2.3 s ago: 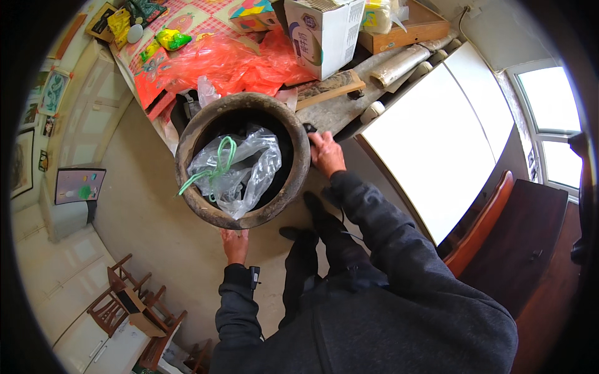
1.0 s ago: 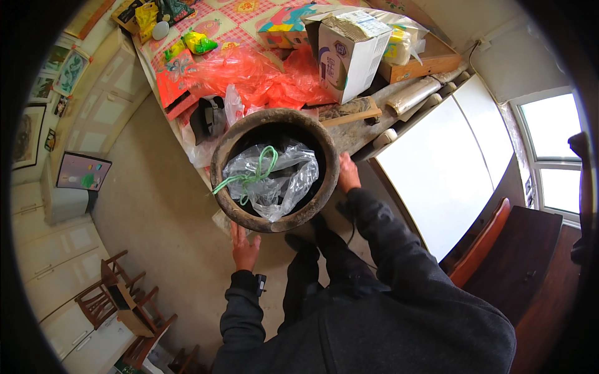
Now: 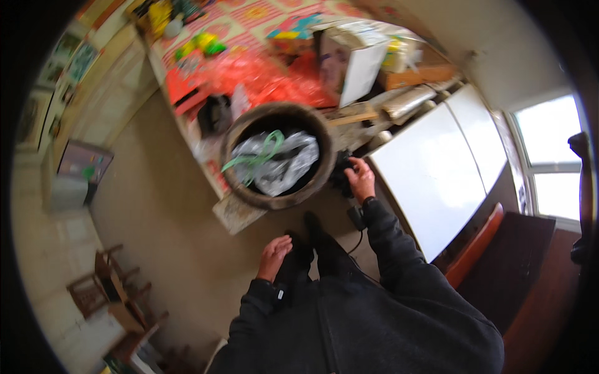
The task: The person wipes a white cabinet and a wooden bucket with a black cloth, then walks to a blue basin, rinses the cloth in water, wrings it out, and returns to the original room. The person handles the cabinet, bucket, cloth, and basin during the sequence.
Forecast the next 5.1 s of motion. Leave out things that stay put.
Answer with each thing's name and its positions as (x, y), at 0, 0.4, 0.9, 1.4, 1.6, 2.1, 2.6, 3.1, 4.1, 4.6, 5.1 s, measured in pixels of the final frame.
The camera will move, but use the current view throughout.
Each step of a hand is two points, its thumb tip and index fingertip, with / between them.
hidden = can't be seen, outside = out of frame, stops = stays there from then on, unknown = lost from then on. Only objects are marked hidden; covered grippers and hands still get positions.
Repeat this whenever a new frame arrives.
black cloth with star pattern: (343, 172) (305, 210) (250, 240) (237, 208) (224, 206) (234, 209) (244, 204) (245, 186) (211, 311) (231, 346) outside
left hand: (287, 245)/(287, 236) (273, 263)/(277, 261) (279, 285)/(283, 283) (278, 290)/(281, 286) (275, 297)/(278, 292) (281, 303)/(285, 297) (286, 297)/(289, 292) (295, 293)/(298, 287) (220, 321)/(216, 315) (240, 351)/(237, 346) outside
right hand: (347, 170)/(351, 159) (311, 202)/(314, 197) (261, 244)/(259, 239) (240, 204)/(232, 197) (229, 203)/(221, 199) (228, 203)/(229, 201) (238, 200)/(235, 200) (239, 186)/(237, 186) (209, 304)/(210, 307) (230, 344)/(230, 343) outside

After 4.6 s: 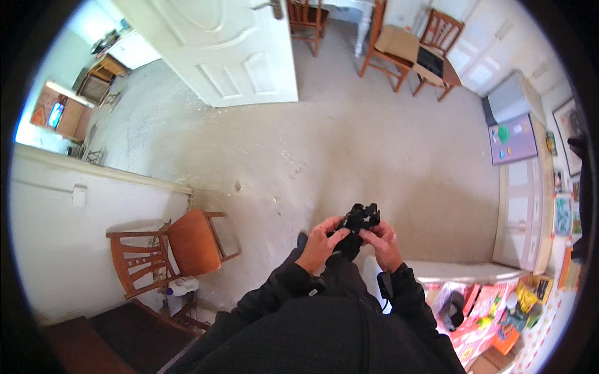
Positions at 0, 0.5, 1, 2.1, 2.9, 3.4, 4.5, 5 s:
black cloth with star pattern: (357, 223) (278, 190) (214, 144) (136, 113) (112, 118) (93, 136) (76, 161) (69, 186)
left hand: (347, 231)/(348, 222) (272, 202)/(275, 191) (211, 152)/(216, 148) (135, 118)/(137, 120) (111, 123)/(112, 125) (93, 142)/(95, 142) (77, 163)/(78, 165) (71, 188)/(72, 189)
right hand: (364, 231)/(360, 223) (285, 195)/(283, 187) (219, 141)/(223, 138) (138, 106)/(141, 102) (111, 111)/(113, 109) (93, 129)/(94, 128) (74, 157)/(75, 156) (67, 181)/(68, 181)

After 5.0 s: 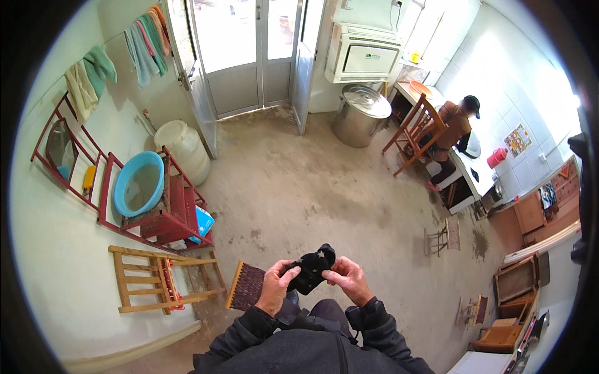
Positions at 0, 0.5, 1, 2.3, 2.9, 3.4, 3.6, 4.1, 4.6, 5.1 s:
black cloth with star pattern: (312, 267) (282, 216) (245, 187) (153, 191) (162, 196) (154, 193) stops
left hand: (296, 269)/(297, 265) (269, 222)/(269, 220) (239, 195)/(236, 195) (152, 200)/(143, 204) (163, 213)/(161, 214) (149, 211)/(145, 212) (157, 204)/(152, 202) (145, 200)/(144, 201) (162, 205)/(161, 208) (157, 199)/(155, 201)
right hand: (324, 274)/(329, 272) (295, 213)/(300, 210) (258, 179)/(260, 174) (154, 182)/(151, 178) (157, 185)/(158, 184) (156, 176)/(156, 175) (157, 187)/(157, 187) (163, 184)/(160, 184) (163, 187)/(161, 185) (167, 191)/(160, 192)

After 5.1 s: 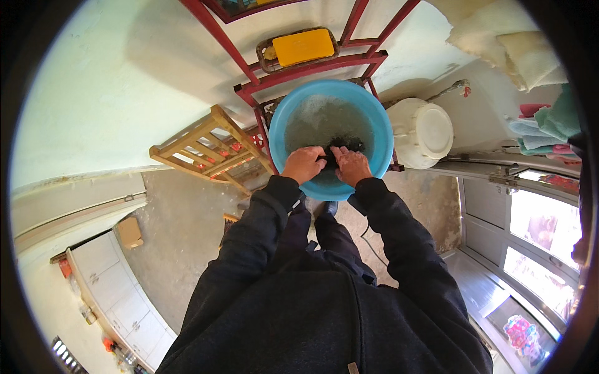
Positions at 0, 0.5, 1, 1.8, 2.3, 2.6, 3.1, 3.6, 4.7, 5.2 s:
black cloth with star pattern: (333, 153) (333, 161) (337, 158) (342, 141) (331, 158) (329, 149) (333, 155) (334, 161) (333, 159) (333, 164)
left hand: (322, 161)/(319, 153) (320, 165)/(314, 155) (328, 160)/(322, 152) (339, 141)/(340, 133) (326, 142)/(325, 137) (318, 148)/(312, 141) (324, 143)/(326, 146) (330, 133)/(333, 135) (330, 151)/(330, 144) (328, 155)/(324, 152)
right hand: (339, 166)/(338, 155) (346, 162)/(346, 150) (349, 159)/(354, 149) (346, 134)/(345, 124) (333, 150)/(332, 136) (343, 145)/(341, 137) (333, 153)/(330, 145) (334, 147)/(331, 131) (338, 150)/(331, 137) (342, 166)/(339, 153)

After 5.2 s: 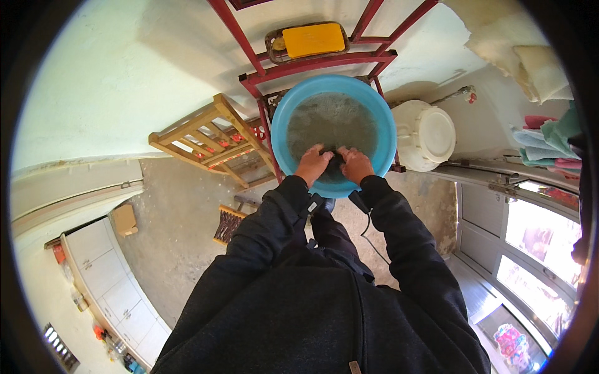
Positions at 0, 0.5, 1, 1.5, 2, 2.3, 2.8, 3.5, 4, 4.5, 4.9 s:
black cloth with star pattern: (334, 161) (341, 153) (335, 161) (332, 157) (338, 150) (334, 150) (337, 155) (340, 143) (340, 147) (335, 154) (331, 161)
left hand: (330, 151)/(325, 148) (338, 140)/(337, 135) (329, 141)/(329, 134) (328, 151)/(319, 147) (329, 141)/(331, 139) (330, 140)/(332, 135) (331, 140)/(332, 133) (337, 154)/(338, 124) (338, 160)/(339, 135) (329, 159)/(328, 137) (327, 174)/(332, 162)
right hand: (342, 163)/(340, 150) (343, 141)/(336, 137) (336, 148)/(333, 134) (334, 159)/(337, 147) (341, 142)/(339, 136) (337, 144)/(334, 130) (336, 145)/(332, 134) (342, 159)/(342, 126) (342, 157)/(343, 157) (336, 168)/(332, 160) (340, 179)/(329, 147)

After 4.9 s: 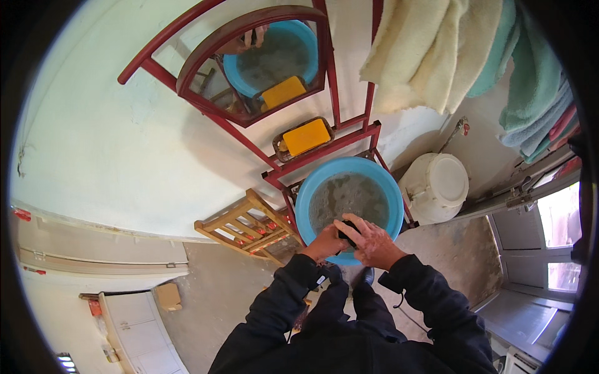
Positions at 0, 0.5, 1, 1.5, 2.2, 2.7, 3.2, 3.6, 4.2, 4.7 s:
black cloth with star pattern: (347, 233) (350, 230) (354, 224) (361, 221) (317, 267) (265, 358) outside outside outside outside
left hand: (348, 245)/(351, 234) (351, 232)/(348, 226) (352, 225)/(347, 226) (362, 223)/(354, 217) (317, 273)/(315, 260) (263, 363)/(258, 353) outside outside outside outside/(194, 373)
right hand: (356, 246)/(340, 221) (353, 230)/(356, 225) (356, 232)/(361, 227) (357, 231)/(361, 215) (329, 261)/(323, 251) (270, 352)/(266, 345) outside outside/(225, 373) outside (191, 368)/(192, 370)

